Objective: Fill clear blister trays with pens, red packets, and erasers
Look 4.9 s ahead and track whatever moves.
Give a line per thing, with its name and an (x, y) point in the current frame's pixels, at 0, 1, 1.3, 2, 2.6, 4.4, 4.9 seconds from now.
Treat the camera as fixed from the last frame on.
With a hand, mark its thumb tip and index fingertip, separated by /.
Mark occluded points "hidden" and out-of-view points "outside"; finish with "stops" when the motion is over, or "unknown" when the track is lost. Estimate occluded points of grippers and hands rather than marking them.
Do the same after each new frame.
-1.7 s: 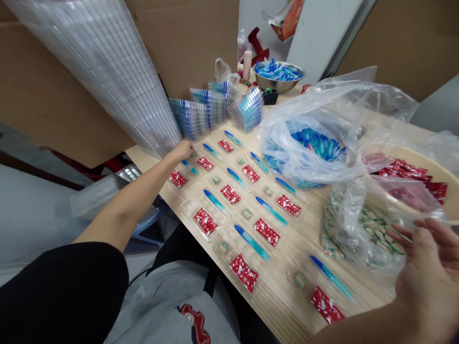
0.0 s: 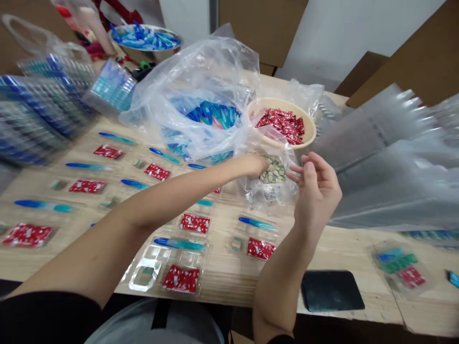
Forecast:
small green eraser: hidden hidden hidden (275, 159) (274, 162) (284, 164) (284, 163)
right hand: (307, 162)/(308, 155) (305, 163)/(303, 157) (305, 162)/(302, 157) (271, 167)/(274, 158) (277, 165)/(275, 160) (282, 168)/(287, 161) (283, 167)/(288, 162)

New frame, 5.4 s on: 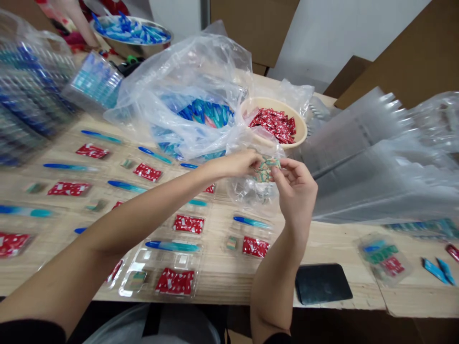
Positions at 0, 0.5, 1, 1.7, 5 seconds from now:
left hand: (254, 174)/(256, 175) (266, 158)/(268, 157) (267, 167)/(271, 164) (266, 164)/(276, 157) outside
right hand: (272, 168)/(276, 162) (269, 170)/(271, 164) (269, 168)/(273, 155) (265, 159)/(272, 154) (232, 212)/(238, 193)

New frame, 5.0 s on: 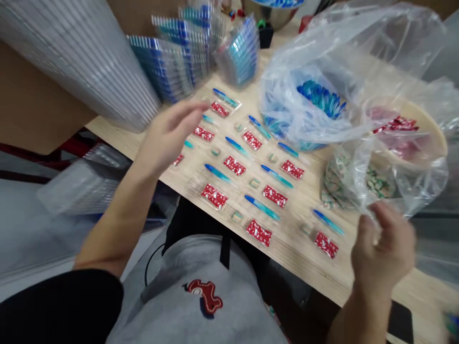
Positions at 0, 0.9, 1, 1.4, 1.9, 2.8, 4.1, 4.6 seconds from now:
small green eraser: hidden hidden hidden hidden hidden hidden (438, 196) (449, 206)
left hand: (200, 113)/(216, 110) (383, 182)/(381, 187) (374, 185)/(369, 191) (354, 193)/(353, 192) (354, 196)/(357, 195) (359, 195)/(358, 196) (431, 199)/(449, 188) (443, 203)/(447, 201)
right hand: (359, 216)/(366, 201) (305, 258)/(308, 248) (299, 264)/(301, 256) (299, 262)/(298, 254) (296, 261)/(297, 251) (298, 263)/(297, 251) (434, 209)/(440, 202) (447, 211)/(443, 208)

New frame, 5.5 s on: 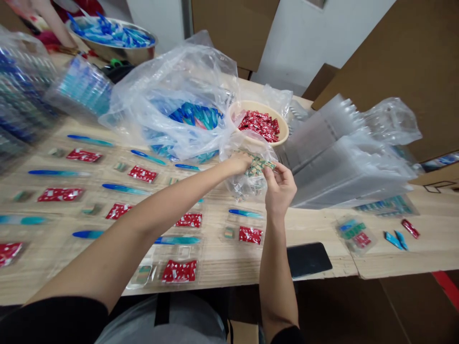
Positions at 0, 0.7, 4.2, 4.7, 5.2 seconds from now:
small green eraser: (270, 165) (270, 176) hidden hidden hidden
left hand: (250, 170)/(252, 170) (245, 169)/(249, 171) (45, 260)/(54, 256) (21, 268)/(29, 261) (208, 101)/(244, 118)
right hand: (266, 167)/(272, 163) (268, 177)/(271, 175) unknown

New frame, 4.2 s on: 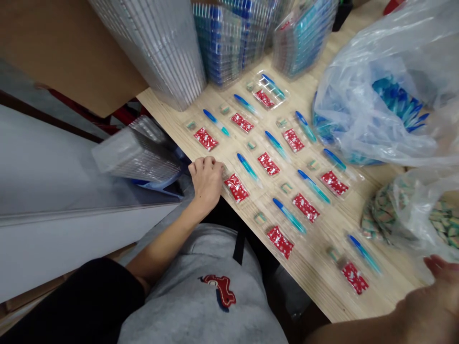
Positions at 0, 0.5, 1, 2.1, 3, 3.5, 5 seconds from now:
clear blister tray with pen and red packet: (280, 230) (280, 230) (280, 230) (294, 233) (325, 199) (336, 182) (375, 282)
left hand: (221, 168)/(223, 168) (215, 166)/(217, 163) outside (270, 226)/(273, 205) (307, 194)/(303, 172) (319, 166)/(317, 155) (350, 266)/(351, 246)

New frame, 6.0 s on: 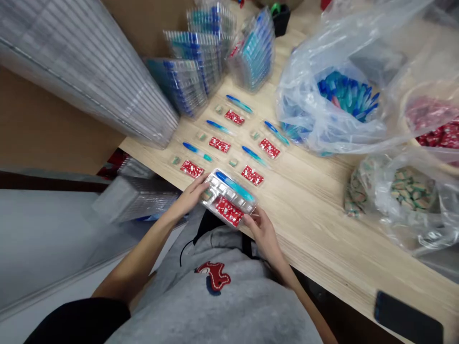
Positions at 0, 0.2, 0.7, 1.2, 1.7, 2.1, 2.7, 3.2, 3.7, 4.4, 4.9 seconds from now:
clear blister tray with pen and red packet: (229, 200) (230, 200) (252, 163) (270, 197) (272, 201) (272, 201) hidden hidden hidden hidden hidden
clear blister tray with pen and red packet: (270, 141) (270, 141) (270, 141) (270, 141) (271, 143) (281, 146) (274, 199) stops
clear blister tray with pen and red packet: (190, 162) (190, 162) (190, 162) (190, 162) (190, 162) (190, 162) (190, 162) (189, 162) (203, 181) (218, 133) (192, 159)
right hand: (244, 214)/(244, 204) (247, 215)/(244, 211) (269, 176)/(262, 177) (288, 202)/(280, 197) (288, 155)/(288, 162) (306, 158)/(310, 161) (300, 208)/(301, 211) (316, 209)/(320, 200) (210, 195)/(220, 183) (215, 150)/(231, 139) (199, 203)/(216, 168)

